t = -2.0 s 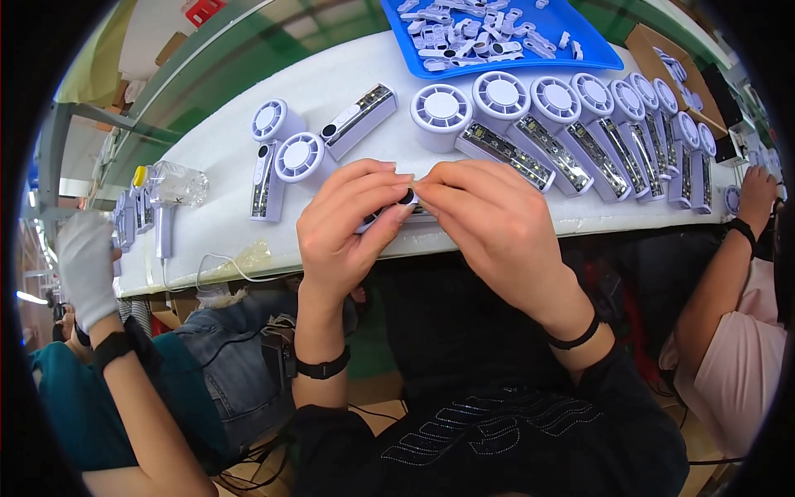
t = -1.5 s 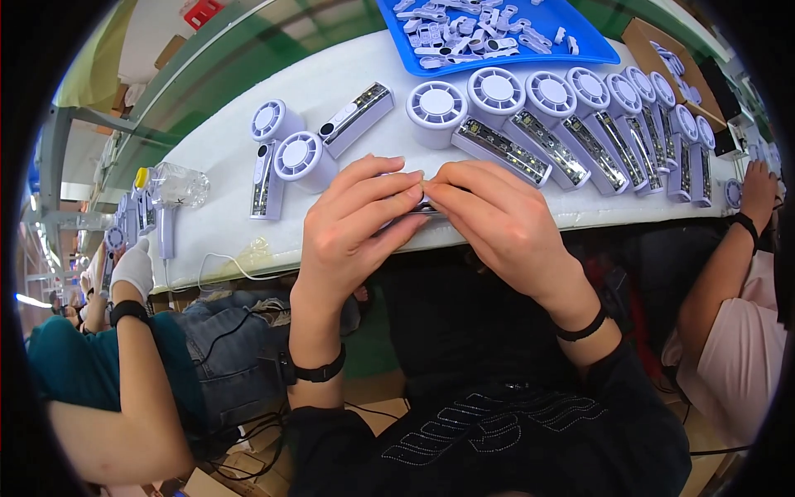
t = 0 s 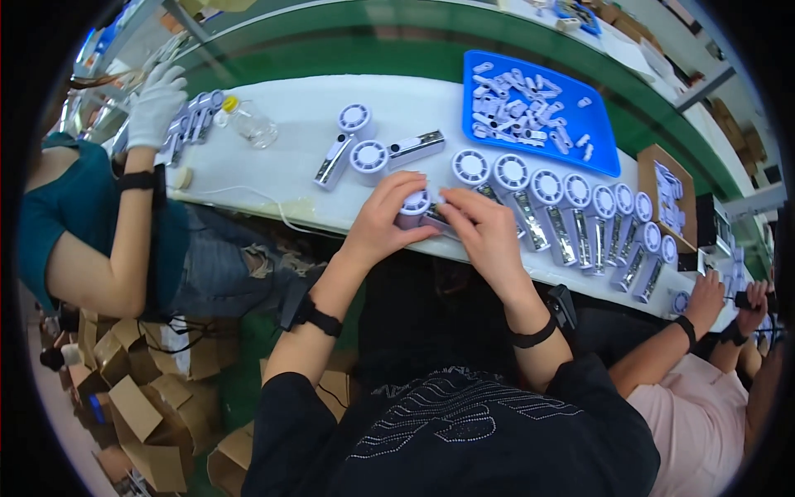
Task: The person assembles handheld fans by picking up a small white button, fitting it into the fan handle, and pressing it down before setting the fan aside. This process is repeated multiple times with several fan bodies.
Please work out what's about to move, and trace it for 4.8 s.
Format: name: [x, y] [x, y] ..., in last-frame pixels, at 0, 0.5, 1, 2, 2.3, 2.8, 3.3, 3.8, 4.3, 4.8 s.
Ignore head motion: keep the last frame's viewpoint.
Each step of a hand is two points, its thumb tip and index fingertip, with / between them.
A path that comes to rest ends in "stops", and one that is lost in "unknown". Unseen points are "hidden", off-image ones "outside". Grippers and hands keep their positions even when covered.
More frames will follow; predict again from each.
lavender handheld fan: [429, 212] [425, 215] [429, 223] [434, 226] [436, 226] [434, 228] [438, 224] [432, 222] stops
small white button piece: [439, 207] [435, 211] [440, 215] [441, 221] stops
left hand: [431, 228]/[423, 185] [431, 231]/[426, 193] [433, 228]/[442, 206] [425, 225]/[434, 215] [426, 223]/[433, 213] [423, 226]/[431, 215] [426, 226]/[437, 210] [426, 229]/[441, 206] [421, 229]/[435, 214] [424, 226]/[436, 215]
right hand: [439, 216]/[439, 196] [445, 221]/[443, 205] [454, 228]/[453, 213] [454, 239]/[452, 222] [454, 238]/[454, 221] [451, 242]/[450, 225] [450, 238]/[452, 219] [454, 233]/[455, 220] [450, 237]/[452, 223] [446, 237]/[448, 223]

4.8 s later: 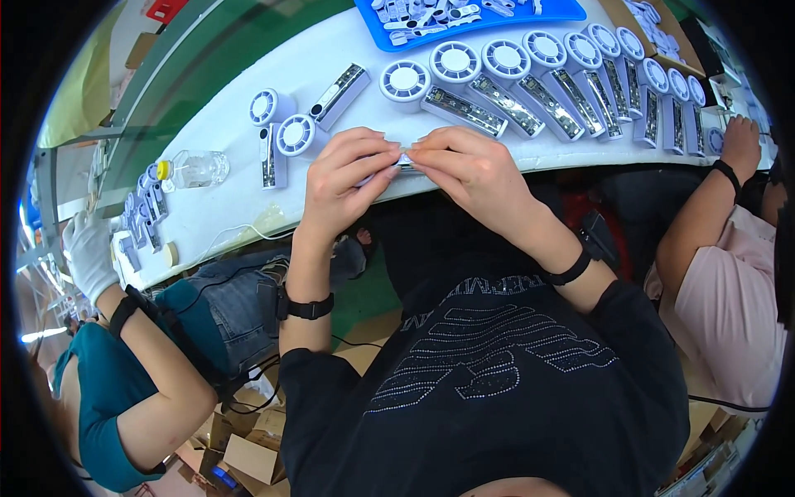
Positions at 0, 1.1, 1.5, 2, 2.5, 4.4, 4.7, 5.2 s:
lavender handheld fan: [400, 168] [394, 167] [402, 170] [401, 162] [396, 163] [499, 170] [461, 161] [480, 138]
small white button piece: [405, 158] [406, 159] [406, 163] [402, 155] [415, 165] hidden [484, 187] [481, 157]
left hand: [393, 169]/[398, 152] [394, 174]/[391, 152] [399, 182]/[397, 161] [400, 176]/[393, 147] [380, 182]/[347, 166] [486, 190]/[466, 105] [411, 137]/[426, 95] [416, 113]/[459, 105]
right hand: [422, 170]/[414, 154] [425, 170]/[420, 150] [427, 183]/[418, 163] [425, 177]/[407, 147] [430, 187]/[425, 151] [492, 225]/[506, 206] [471, 180]/[491, 172] [483, 192]/[470, 183]

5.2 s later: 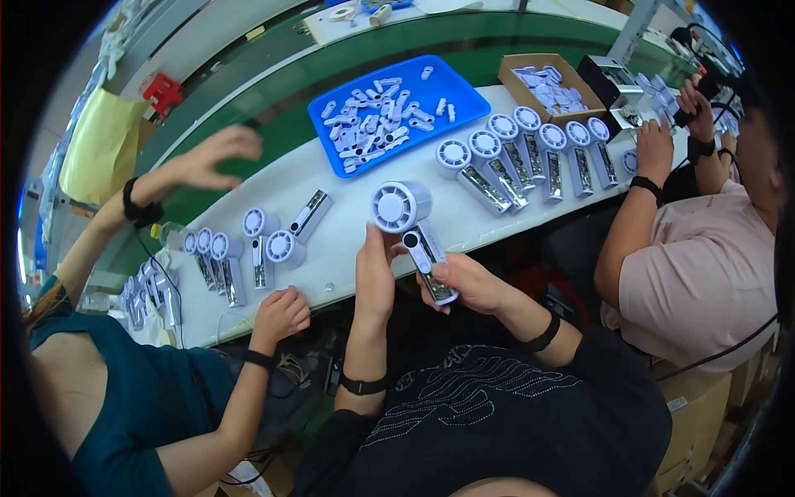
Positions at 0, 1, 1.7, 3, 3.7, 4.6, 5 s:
lavender handheld fan: [412, 236] [409, 267] [368, 260] [359, 226] [368, 225] [367, 232] [366, 236]
small white button piece: [416, 251] hidden hidden hidden hidden [316, 255] [329, 251]
left hand: [363, 225]/[396, 214] [439, 282]/[415, 251] [391, 276]/[370, 258] [354, 237]/[359, 231] [360, 234]/[359, 243] [295, 248]/[315, 261] [304, 242]/[325, 252]
right hand: [420, 277]/[413, 273] [425, 307]/[430, 267] [381, 306]/[389, 271] [368, 271]/[379, 244] [376, 272]/[381, 251] [385, 266]/[390, 228] [397, 247]/[384, 221]

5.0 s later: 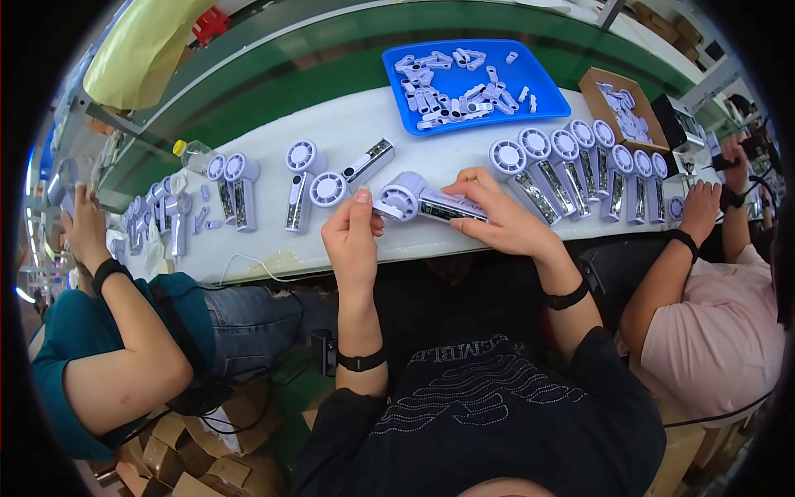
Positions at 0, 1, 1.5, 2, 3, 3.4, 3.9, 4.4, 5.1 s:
lavender handheld fan: [425, 203] [425, 197] [422, 204] [425, 207] [427, 206] [431, 207] [428, 207] [430, 207] [353, 111]
small white button piece: [384, 209] [452, 184] [430, 198] [433, 199] [435, 199] [437, 201] [432, 201] [435, 197] hidden
left hand: [359, 191]/[377, 208] [421, 193]/[410, 184] [418, 213]/[419, 186] [420, 210]/[422, 193] [418, 210]/[423, 195] [420, 213]/[424, 201] [415, 218]/[424, 201] [420, 220]/[426, 196] [346, 116]/[342, 105]
right hand: [456, 222]/[446, 192] [462, 200]/[459, 182] [446, 202]/[441, 191] [445, 208]/[438, 195] [447, 210]/[441, 197] [450, 213]/[444, 200] [444, 221]/[439, 201] [444, 217]/[442, 190] [454, 99]/[454, 90]

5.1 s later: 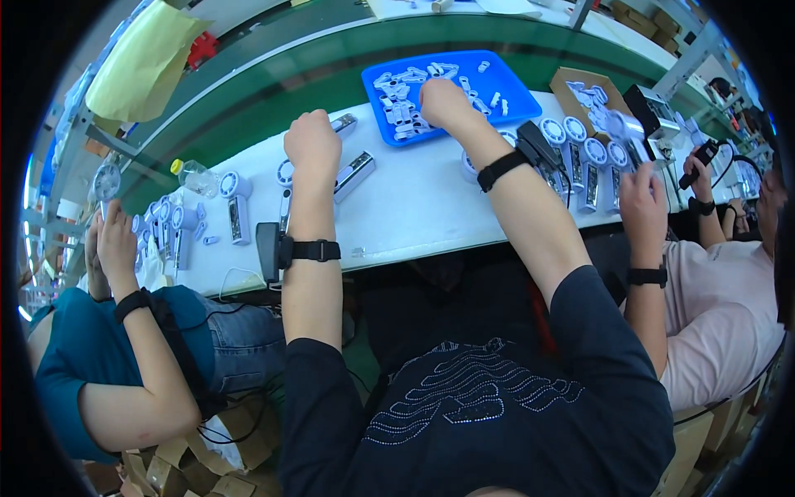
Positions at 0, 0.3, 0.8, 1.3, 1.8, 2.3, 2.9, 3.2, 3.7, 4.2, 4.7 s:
lavender handheld fan: [478, 170] [462, 181] [434, 202] [419, 181] [420, 179] [383, 185] [397, 222] [399, 228] stops
small white button piece: hidden [468, 156] [465, 265] [441, 262] [442, 255] [479, 181] [413, 206] stops
left hand: [327, 134]/[323, 124] [348, 141]/[341, 124] [429, 221]/[414, 186] [421, 201]/[379, 172] [418, 186]/[380, 167] [382, 201]/[349, 174] [392, 232]/[385, 197] [399, 227]/[399, 213] [401, 232]/[403, 218] stops
right hand: [427, 111]/[428, 102] [469, 162]/[469, 148] [460, 286]/[461, 260] [441, 278]/[441, 259] [443, 267]/[441, 253] [469, 199]/[469, 189] [427, 217]/[422, 207] [421, 225]/[414, 215] stops

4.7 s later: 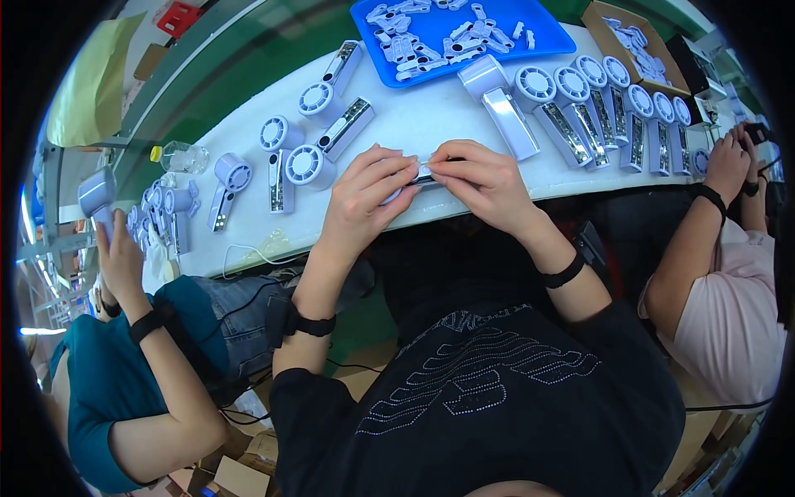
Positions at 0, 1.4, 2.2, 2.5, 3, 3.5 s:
lavender handheld fan: [414, 180] [252, 111] [251, 120] stops
small white button piece: [422, 169] hidden [252, 109] stops
lavender handheld fan: [496, 102] [496, 102] [496, 102] [512, 118] [435, 168] [409, 184]
small white button piece: hidden hidden hidden hidden [504, 146] [426, 171]
left hand: [413, 189]/[414, 169] [259, 111]/[235, 113] [452, 88]/[452, 70] [509, 100]/[480, 63] [436, 183]/[402, 137] [417, 186]/[409, 154]
right hand: [441, 180]/[433, 168] [392, 76]/[389, 62] [425, 53]/[414, 38] [432, 51]/[430, 46] [481, 147]/[489, 125] [445, 176]/[431, 166]

